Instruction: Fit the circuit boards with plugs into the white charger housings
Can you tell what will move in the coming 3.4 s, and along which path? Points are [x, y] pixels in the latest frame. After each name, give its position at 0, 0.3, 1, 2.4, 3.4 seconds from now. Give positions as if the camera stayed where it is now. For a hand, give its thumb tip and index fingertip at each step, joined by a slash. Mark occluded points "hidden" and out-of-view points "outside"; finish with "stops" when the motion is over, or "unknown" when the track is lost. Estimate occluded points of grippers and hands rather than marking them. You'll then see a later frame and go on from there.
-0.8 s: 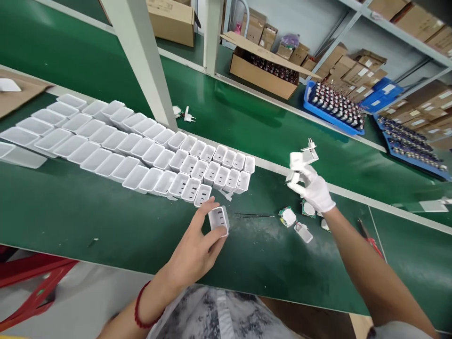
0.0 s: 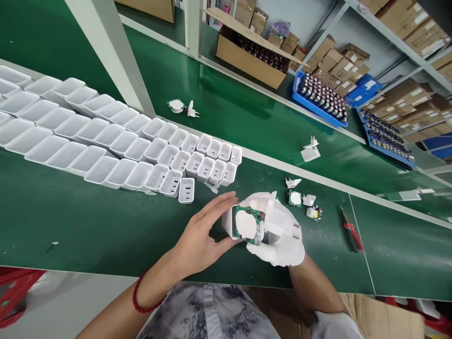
white charger housing: [230, 222] [231, 221] [230, 219] [236, 218] [244, 212]
circuit board with plug: [250, 225] [250, 222] [247, 220] [229, 216] [239, 205]
left hand: [237, 233]/[240, 199] [239, 231]/[242, 199] [235, 229]/[241, 199] [228, 219]/[231, 197] [227, 207]/[228, 191]
right hand: [246, 245]/[246, 211] [244, 242]/[247, 209] [242, 240]/[245, 207] [231, 227]/[226, 190] [249, 199]/[227, 186]

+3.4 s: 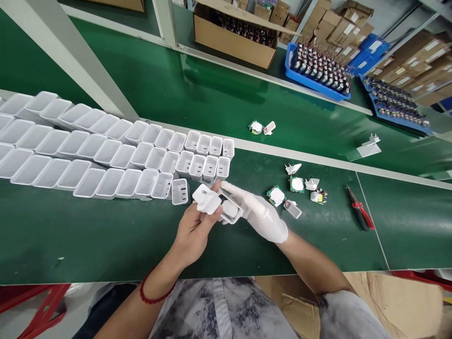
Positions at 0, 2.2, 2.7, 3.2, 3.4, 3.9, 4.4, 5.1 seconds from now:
white charger housing: [230, 211] [285, 125] [305, 121] stops
circuit board with plug: [221, 205] [291, 108] [307, 107] stops
white charger housing: [180, 191] [180, 191] [180, 191] [185, 195] [188, 201] [205, 210] [212, 213] [213, 212]
circuit board with plug: [260, 127] [260, 127] [324, 129] [318, 130] [309, 131] [217, 216] [222, 217] [222, 215]
left hand: [220, 205]/[221, 188] [204, 214]/[205, 202] unknown
right hand: [241, 194]/[219, 183] [278, 129]/[283, 122] [312, 139]/[319, 126] unknown

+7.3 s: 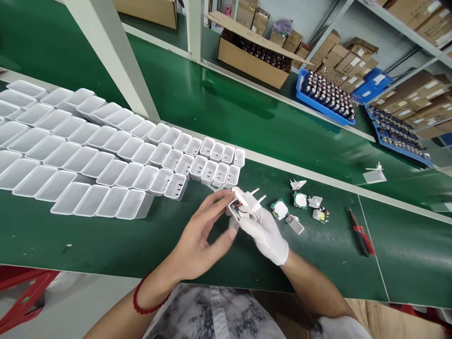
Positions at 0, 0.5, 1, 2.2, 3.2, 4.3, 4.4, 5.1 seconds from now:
white charger housing: [237, 211] [244, 209] [248, 214] [267, 204] [285, 144] [310, 154] stops
circuit board with plug: [244, 202] [248, 201] [251, 200] [281, 183] [292, 132] [314, 144] stops
white charger housing: [175, 186] [175, 186] [175, 186] [175, 186] [175, 186] [198, 210] [201, 213] [237, 215]
circuit board with plug: [283, 213] [283, 213] [283, 213] [283, 213] [283, 213] [284, 209] [287, 209] [265, 222]
left hand: [234, 225]/[237, 193] [229, 210]/[237, 191] [233, 209]/[238, 190] [252, 226]/[253, 192] [192, 217]/[195, 205] [201, 220]/[201, 222] [204, 224]/[205, 216] [237, 223]/[242, 198]
right hand: [239, 221]/[230, 195] [237, 217]/[226, 202] [243, 212]/[228, 197] [271, 196]/[260, 187] [286, 141]/[295, 131] [283, 216]/[286, 199] [283, 219]/[287, 198] [258, 232]/[264, 205]

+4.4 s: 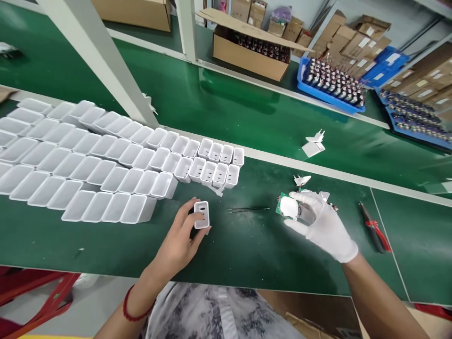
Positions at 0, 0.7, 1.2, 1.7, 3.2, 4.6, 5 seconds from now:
white charger housing: [201, 215] [235, 216] [246, 215] [263, 223] [272, 233] [284, 232] [311, 217]
circuit board with plug: [289, 207] [260, 225] [266, 216] [281, 225] [282, 231] [289, 221] [332, 200]
left hand: [205, 226]/[205, 217] [237, 223]/[240, 198] [245, 222]/[252, 198] [256, 229]/[269, 207] [268, 221]/[272, 212] [278, 216]/[279, 213] [284, 237]/[290, 230]
right hand: [285, 217]/[289, 195] [256, 233]/[260, 206] [261, 225]/[263, 204] [269, 234]/[270, 216] [271, 230]/[265, 202] [272, 241]/[274, 214] [324, 209]/[306, 200]

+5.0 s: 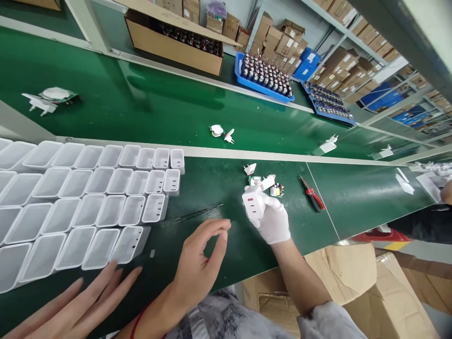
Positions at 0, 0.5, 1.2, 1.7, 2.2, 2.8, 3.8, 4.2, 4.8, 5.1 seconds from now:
white charger housing: [253, 204] [250, 198] [234, 218] [221, 218] [221, 212] [207, 195] [216, 210] [220, 211] [222, 207] [223, 209]
circuit board with plug: [263, 185] [263, 179] [247, 204] [302, 195] [283, 171] stops
circuit board with plug: [220, 133] [220, 133] [220, 133] [220, 133] [220, 133] [251, 111] [225, 214] [228, 214] [231, 199] [230, 202]
right hand: [262, 193]/[249, 188] [258, 188]/[247, 183] [237, 212]/[234, 198] [309, 182]/[295, 184] [286, 155]/[293, 158] [269, 140]/[276, 130] [235, 215]/[226, 203] [235, 215]/[228, 209] [224, 213]/[214, 191] [224, 211]/[217, 190]

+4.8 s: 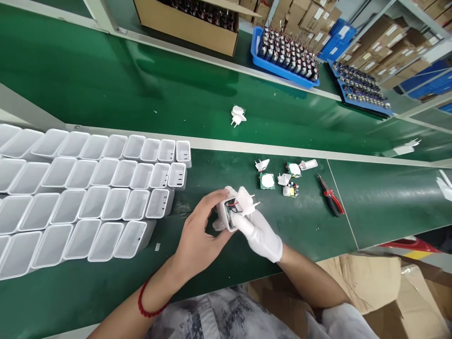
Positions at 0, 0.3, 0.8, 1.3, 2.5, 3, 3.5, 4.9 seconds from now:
white charger housing: [228, 214] [230, 216] [226, 210] [241, 213] [265, 119] [275, 125] stops
circuit board with plug: [239, 204] [237, 209] [239, 199] [257, 195] [267, 109] [281, 116] stops
circuit board with plug: [238, 115] [238, 115] [238, 115] [238, 115] [238, 115] [290, 115] [299, 104] [219, 223]
white charger housing: [157, 203] [157, 203] [157, 203] [157, 203] [157, 203] [157, 203] [159, 212] [204, 220]
left hand: [231, 223]/[228, 197] [228, 222]/[229, 199] [231, 220]/[228, 195] [236, 217]/[244, 195] [212, 228]/[221, 212] [180, 232]/[187, 217] [162, 226]/[168, 225] [214, 233]/[212, 203]
right hand: [230, 219]/[220, 191] [230, 216]/[224, 190] [234, 212]/[226, 189] [247, 212]/[240, 189] [259, 120]/[264, 119] [285, 117]/[292, 123] [297, 119]/[305, 114] [223, 233]/[223, 215]

